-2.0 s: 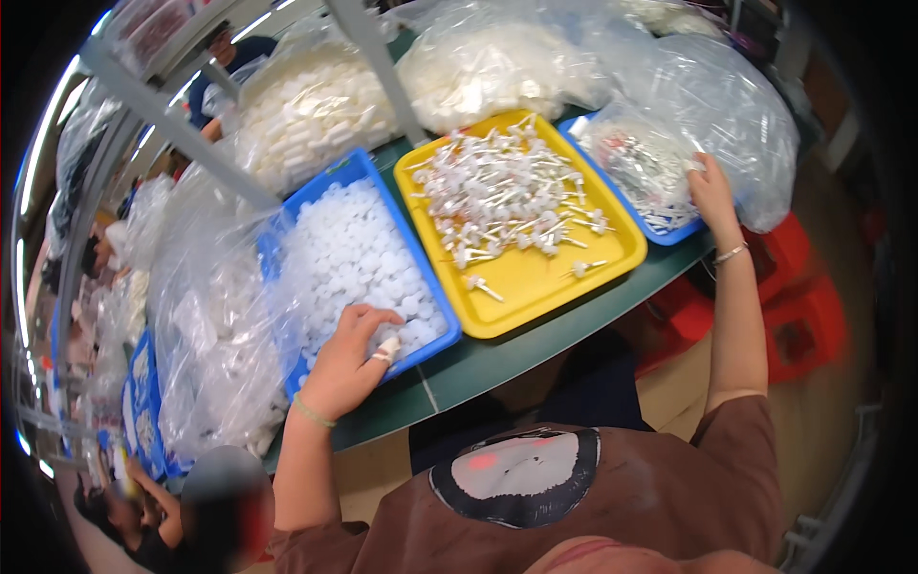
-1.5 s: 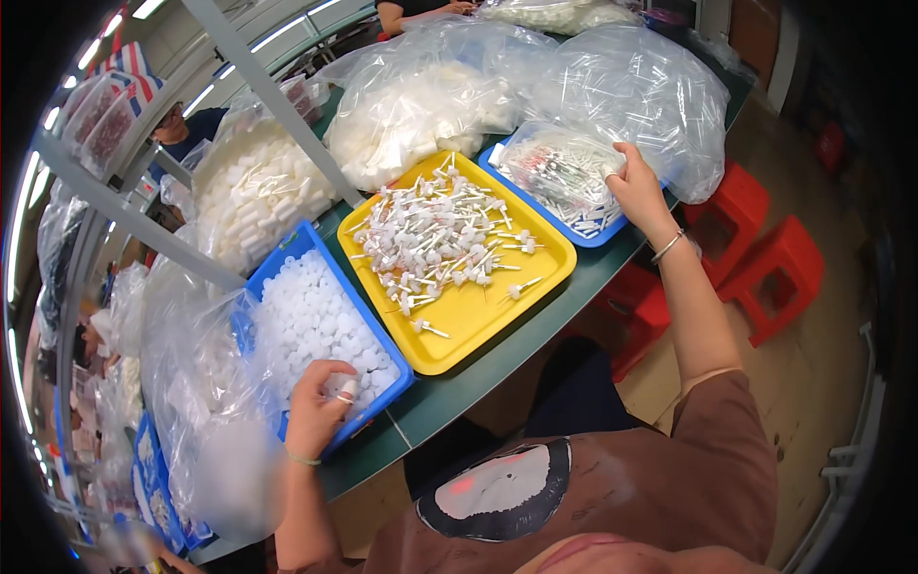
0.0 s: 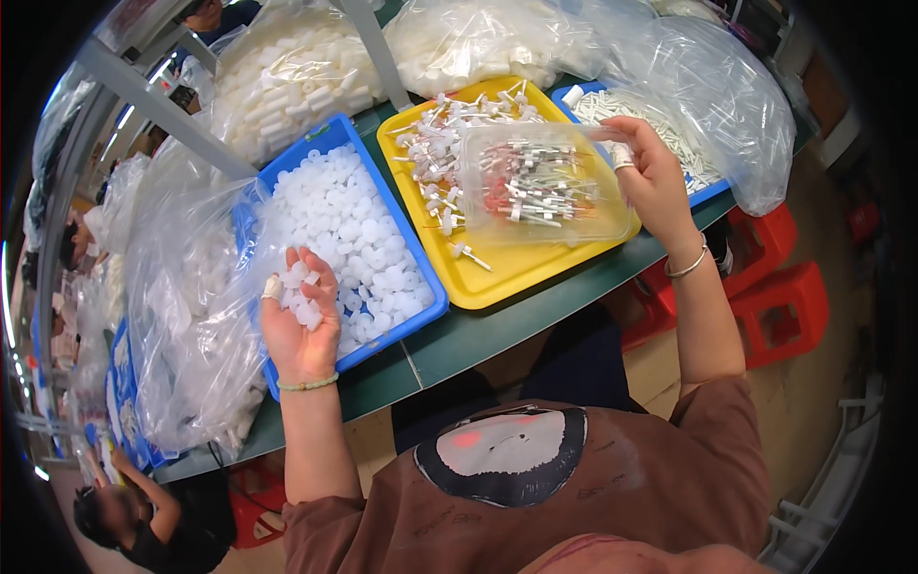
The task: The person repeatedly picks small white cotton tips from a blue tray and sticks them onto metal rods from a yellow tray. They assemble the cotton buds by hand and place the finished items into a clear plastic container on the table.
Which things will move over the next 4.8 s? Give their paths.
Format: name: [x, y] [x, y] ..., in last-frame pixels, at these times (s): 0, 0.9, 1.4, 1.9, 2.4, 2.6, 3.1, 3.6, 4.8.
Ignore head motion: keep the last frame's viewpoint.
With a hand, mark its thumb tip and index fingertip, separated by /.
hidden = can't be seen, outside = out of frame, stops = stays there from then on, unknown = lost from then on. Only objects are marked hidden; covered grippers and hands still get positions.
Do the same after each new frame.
clear plastic container: [545, 182] [499, 177] [537, 117] [655, 120] [759, 235] [687, 295] [632, 338] [639, 293] hidden
handful of white round plastic caps: [301, 293] [302, 294] [301, 293] [303, 297] [298, 292] [293, 295] [300, 282] [308, 281] [321, 288]
left hand: [276, 274]/[290, 250] [275, 272]/[288, 255] [273, 271]/[289, 251] [277, 273]/[288, 257] [272, 270]/[283, 269] [271, 274]/[283, 273] [281, 264]/[292, 257] [284, 262]/[299, 247] [297, 267]/[314, 245]
right hand: [623, 165]/[606, 125] [577, 157]/[588, 145] [631, 129]/[641, 118] [708, 150]/[704, 133] [763, 259]/[758, 243] [713, 287]/[705, 281] [677, 304]/[676, 294] [694, 305]/[680, 295] outside

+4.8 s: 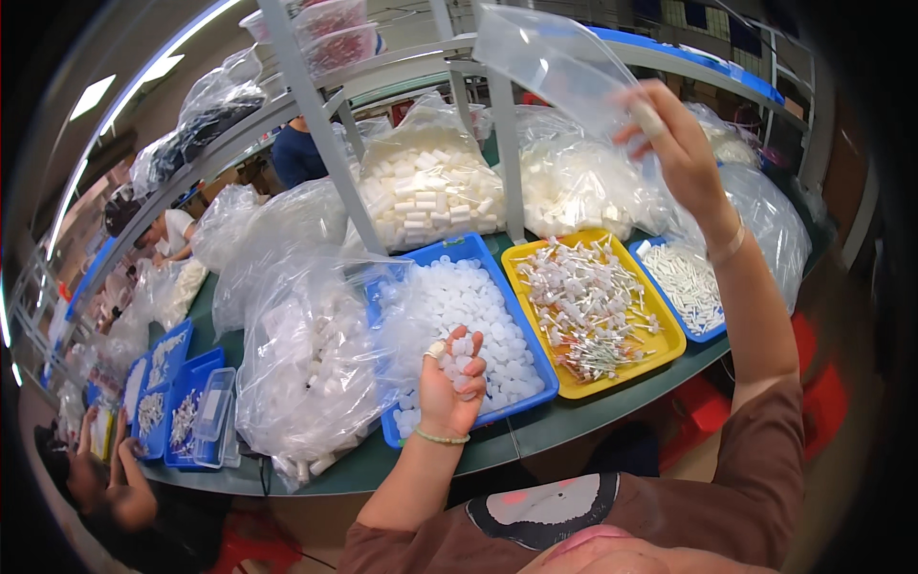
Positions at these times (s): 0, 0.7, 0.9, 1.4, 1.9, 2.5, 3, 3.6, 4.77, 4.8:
clear plastic container: [556, 65] hidden hidden hidden hidden hidden hidden hidden [428, 31] [428, 31]
handful of white round plastic caps: [458, 363] [465, 377] [476, 378] [475, 381] [467, 383] [441, 391] [437, 400] [469, 387] [458, 395] [458, 395]
left hand: [443, 341]/[460, 328] [449, 355]/[468, 342] [459, 356]/[479, 343] [462, 358]/[482, 349] [455, 362]/[474, 352] [431, 367]/[451, 361] [433, 376]/[453, 373] [462, 364]/[482, 355] [453, 373]/[470, 365] [453, 374]/[471, 366]
right hand: [640, 109]/[619, 108] [460, 13]/[467, 6] [518, 225]/[516, 226] [506, 253]/[505, 249] [509, 251]/[503, 244] [515, 247]/[508, 241] [511, 224]/[502, 211] outside outside outside

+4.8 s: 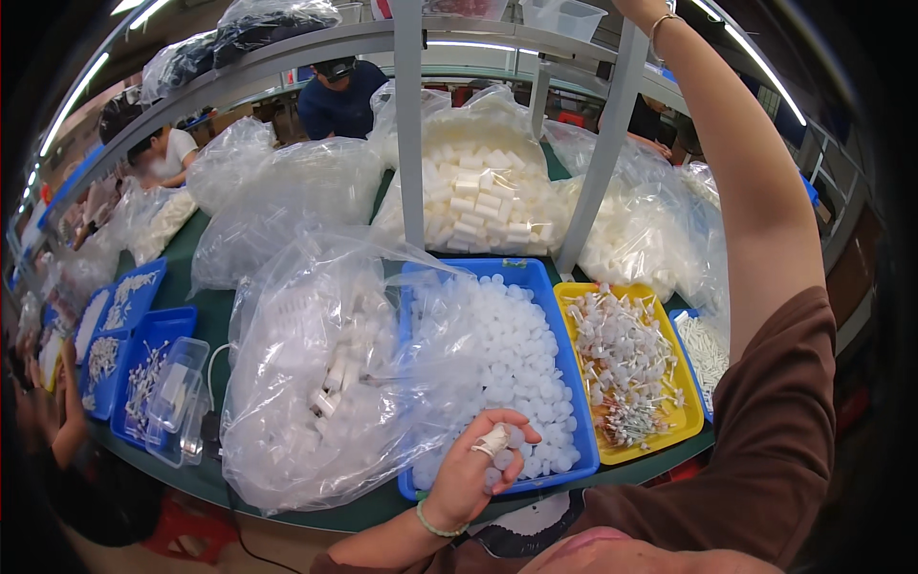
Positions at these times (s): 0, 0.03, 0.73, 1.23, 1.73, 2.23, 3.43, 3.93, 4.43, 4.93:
handful of white round plastic caps: [502, 453] [502, 454] [490, 445] [501, 402] [526, 410] [549, 421] [596, 502] [588, 517] [573, 524] [566, 537]
left hand: [501, 429]/[520, 421] [501, 430]/[521, 423] [484, 417]/[506, 403] [493, 375]/[515, 359] [529, 378]/[539, 357] [561, 380]/[569, 369] [598, 475]/[609, 463] [590, 496]/[600, 485] [577, 501]/[589, 496] [580, 511]/[586, 508]
right hand: outside outside [701, 232]/[703, 187] [680, 418]/[683, 395] [646, 402]/[644, 396] [644, 396]/[644, 394] [595, 542]/[608, 527] [595, 544]/[605, 537] [612, 524]/[617, 513] [599, 524]/[610, 511]

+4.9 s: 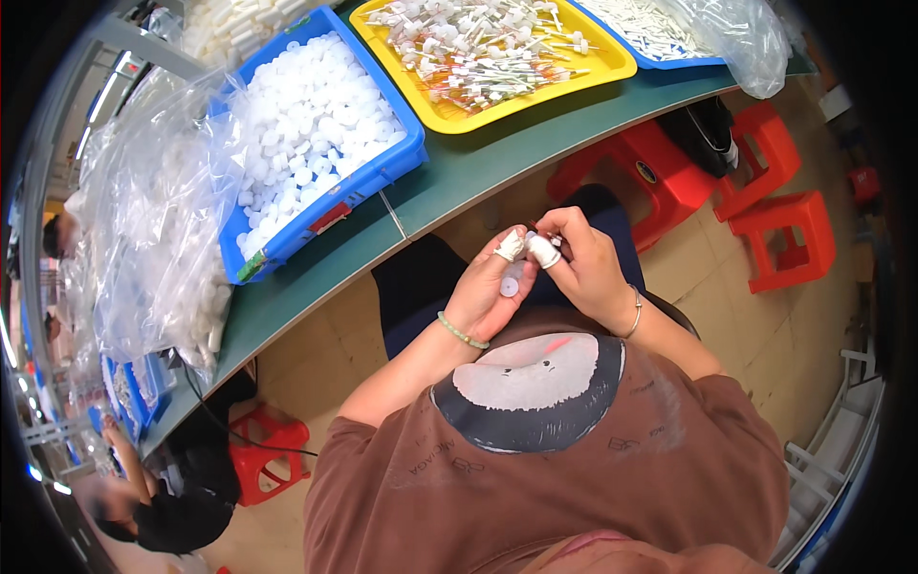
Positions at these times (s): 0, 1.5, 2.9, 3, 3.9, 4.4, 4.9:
handful of white round plastic caps: [511, 277] [480, 273] [490, 281] hidden hidden hidden hidden
thin metal rod with white fitting: [551, 240] [512, 253] [522, 252] [525, 250] [522, 257] [519, 248] [516, 243]
left hand: [510, 234]/[523, 229] [476, 253]/[486, 225] [498, 249]/[508, 238] [495, 247]/[509, 237] [498, 253]/[505, 244] [492, 250]/[498, 238] [486, 246]/[495, 235]
right hand: [541, 246]/[545, 222] [527, 255]/[528, 242] [524, 262]/[527, 241] [529, 261]/[530, 246] [590, 147]/[596, 131] [644, 43]/[641, 39] [638, 41]/[625, 32]

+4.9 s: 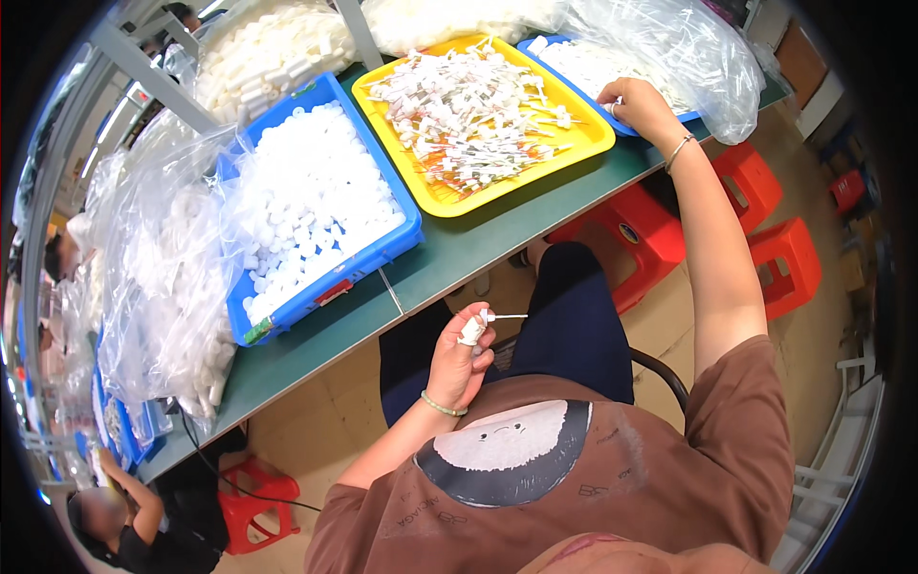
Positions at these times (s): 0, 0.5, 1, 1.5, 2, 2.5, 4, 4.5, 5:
thin metal rod with white fitting: hidden hidden hidden hidden hidden hidden hidden [492, 290] [500, 309]
right hand: [617, 108]/[606, 99] [549, 292]/[539, 278] [531, 318]/[518, 305] [531, 319]/[518, 306] [522, 320]/[512, 313] [520, 319]/[516, 309] [490, 129]/[477, 123] [506, 295]/[502, 278] [510, 319]/[511, 309]

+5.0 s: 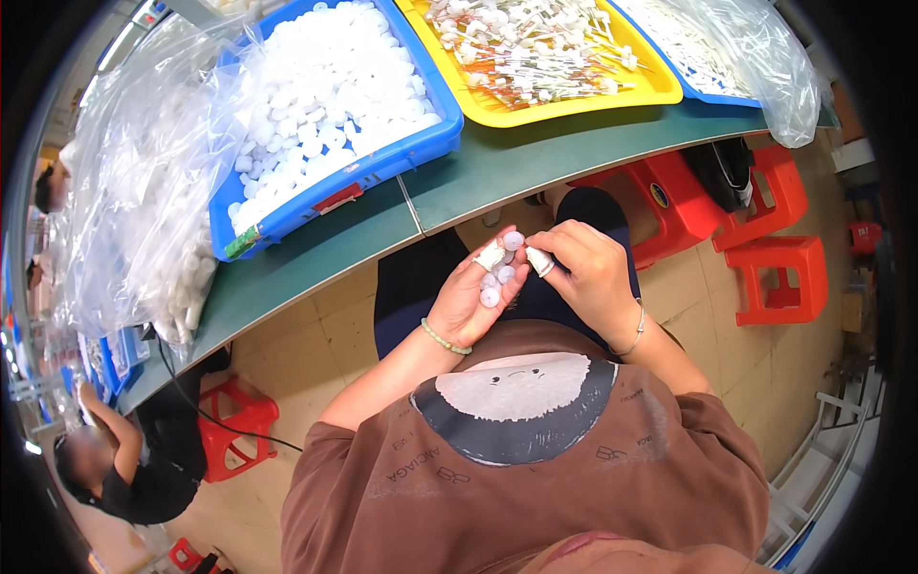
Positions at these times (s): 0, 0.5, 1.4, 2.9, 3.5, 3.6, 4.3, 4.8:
thin metal rod with white fitting: [528, 243] [527, 248] [540, 248] [541, 130] [581, 154] [582, 158] [552, 210] [560, 200]
left hand: [492, 245]/[510, 231] [497, 249]/[511, 231] [508, 254]/[515, 234] [503, 136]/[521, 117] [547, 144]/[566, 136] [548, 147]/[568, 145] [512, 181]/[547, 193] [525, 179]/[556, 187]
right hand: [537, 257]/[541, 245] [540, 259]/[541, 245] [540, 261]/[546, 240] [682, 72]/[672, 52] [669, 57]/[664, 48] [673, 61]/[666, 52] [674, 54]/[669, 46] [401, 52]/[380, 45]

